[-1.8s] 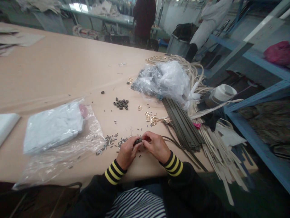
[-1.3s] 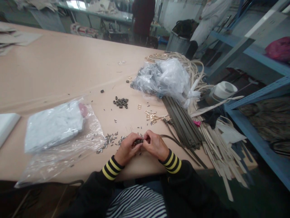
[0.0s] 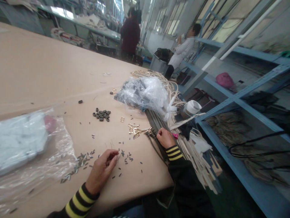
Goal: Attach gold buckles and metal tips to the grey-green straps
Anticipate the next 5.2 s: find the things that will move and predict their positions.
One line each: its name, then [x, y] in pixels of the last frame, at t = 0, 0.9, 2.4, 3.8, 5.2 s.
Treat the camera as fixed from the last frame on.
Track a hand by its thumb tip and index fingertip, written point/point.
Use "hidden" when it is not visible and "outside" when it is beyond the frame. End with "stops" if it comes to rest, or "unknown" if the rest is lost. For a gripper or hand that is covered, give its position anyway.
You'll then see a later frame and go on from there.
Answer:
grey-green strap: hidden hidden [121, 177] [116, 171] [113, 167]
left hand: [118, 157]/[118, 154] [118, 158]/[119, 157] [107, 168]/[110, 165] [106, 159]/[104, 165] [106, 159]/[107, 160]
right hand: [159, 134]/[158, 136] [156, 120]/[155, 120] [108, 171]/[111, 170] [109, 168]/[110, 168] [109, 164]/[112, 167]

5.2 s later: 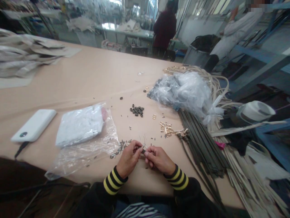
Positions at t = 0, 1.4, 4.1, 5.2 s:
grey-green strap: [148, 156] [154, 149] [162, 143] [158, 137]
left hand: [142, 148]/[142, 148] [151, 145]/[148, 145] [151, 141]/[149, 142] [147, 131]/[147, 133]
right hand: [144, 152]/[146, 156] [154, 148]/[154, 152] [160, 144]/[160, 150] [158, 139]/[160, 141]

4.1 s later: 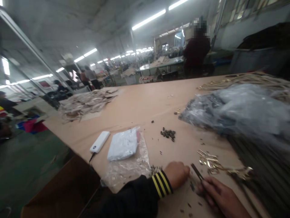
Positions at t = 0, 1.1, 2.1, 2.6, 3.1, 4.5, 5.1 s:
grey-green strap: [203, 181] [196, 170] [196, 177] [196, 182] [196, 203] [189, 195] [186, 191]
gold buckle: hidden [181, 161] [187, 177] [185, 184] [186, 193] [183, 190] [182, 187]
left hand: [186, 174]/[185, 174] [181, 159]/[181, 161] [189, 178]/[188, 181] [184, 184]/[179, 183] [185, 192]/[180, 190] [182, 186]/[180, 187] [183, 186]/[179, 185]
right hand: [199, 181]/[200, 190] [196, 172]/[198, 176] [189, 179]/[192, 184] [196, 187]/[193, 190] [196, 204]/[196, 212] [187, 194]/[192, 196] [186, 192]/[190, 195]

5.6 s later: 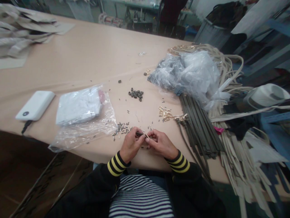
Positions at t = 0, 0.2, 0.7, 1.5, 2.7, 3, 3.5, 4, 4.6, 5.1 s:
grey-green strap: [148, 137] [148, 139] [149, 137] [148, 144] [151, 143] [151, 144] [150, 143] [147, 140] [145, 124] [142, 125]
gold buckle: [145, 135] [145, 138] [147, 137] [146, 144] [144, 141] [142, 143] [142, 145] [142, 138] [135, 128] [134, 128]
left hand: [145, 136]/[143, 135] [144, 136]/[143, 135] [145, 136]/[148, 136] [146, 145]/[144, 146] [145, 144]/[142, 138] [143, 145]/[140, 140] [142, 143]/[138, 141] [143, 137]/[141, 140] [136, 126]/[134, 131] [136, 127]/[134, 131]
right hand: [146, 139]/[147, 138] [147, 141]/[146, 138] [146, 137]/[148, 138] [144, 144]/[147, 144] [145, 145]/[142, 143] [144, 146]/[144, 145] [148, 145]/[149, 146] [146, 140]/[144, 140] [141, 99]/[140, 101] [141, 97]/[139, 97]

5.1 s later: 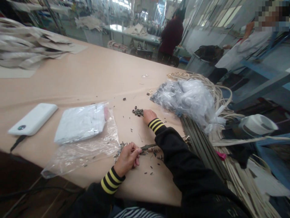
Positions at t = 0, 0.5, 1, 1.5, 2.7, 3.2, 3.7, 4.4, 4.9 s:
grey-green strap: [149, 147] [148, 148] [150, 155] [149, 156] [154, 158] [153, 159] [151, 163] [152, 163] [168, 159]
gold buckle: [140, 150] [140, 150] [142, 153] [142, 154] [144, 158] [144, 158] [144, 160] [147, 163] [161, 156]
small grey-green keeper loop: hidden [150, 145] [147, 152] [146, 155] [148, 159] [149, 159] [148, 163] [150, 163] [165, 158]
left hand: [142, 149]/[139, 153] [142, 149]/[139, 155] [145, 154]/[140, 159] [144, 155]/[142, 160] [146, 158]/[144, 164] [146, 157]/[145, 163] [146, 160]/[145, 164] [147, 164]/[147, 162] [154, 163]/[155, 155]
right hand: [146, 116]/[144, 116] [152, 144]/[148, 145] [151, 155]/[148, 155] [148, 156]/[146, 155] [150, 163]/[147, 156] [151, 163]/[149, 160] [150, 163]/[151, 169] [151, 166]/[152, 172] [172, 160]/[169, 162]

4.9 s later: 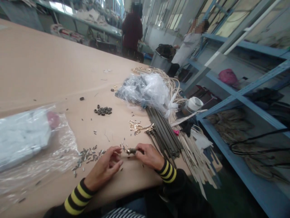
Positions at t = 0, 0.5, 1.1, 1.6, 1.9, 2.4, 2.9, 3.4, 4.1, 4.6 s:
grey-green strap: [135, 151] [154, 135] hidden hidden hidden hidden hidden hidden hidden hidden
bunch of buckled grey-green straps: [155, 141] [154, 138] [177, 191] [182, 189] [185, 188] hidden hidden hidden hidden hidden
grey-green strap: hidden hidden hidden hidden hidden hidden hidden [127, 166] [123, 172] [124, 173]
left hand: [121, 161]/[121, 152] [119, 157]/[119, 151] [120, 154]/[118, 149] [121, 152]/[118, 149] [121, 151]/[119, 149] [119, 154]/[117, 152] [117, 155]/[118, 153] [110, 150]/[110, 156] [109, 161]/[111, 159] [111, 164]/[115, 162]
right hand: [139, 151]/[137, 154] [152, 139]/[153, 134] [184, 194]/[185, 201] unknown

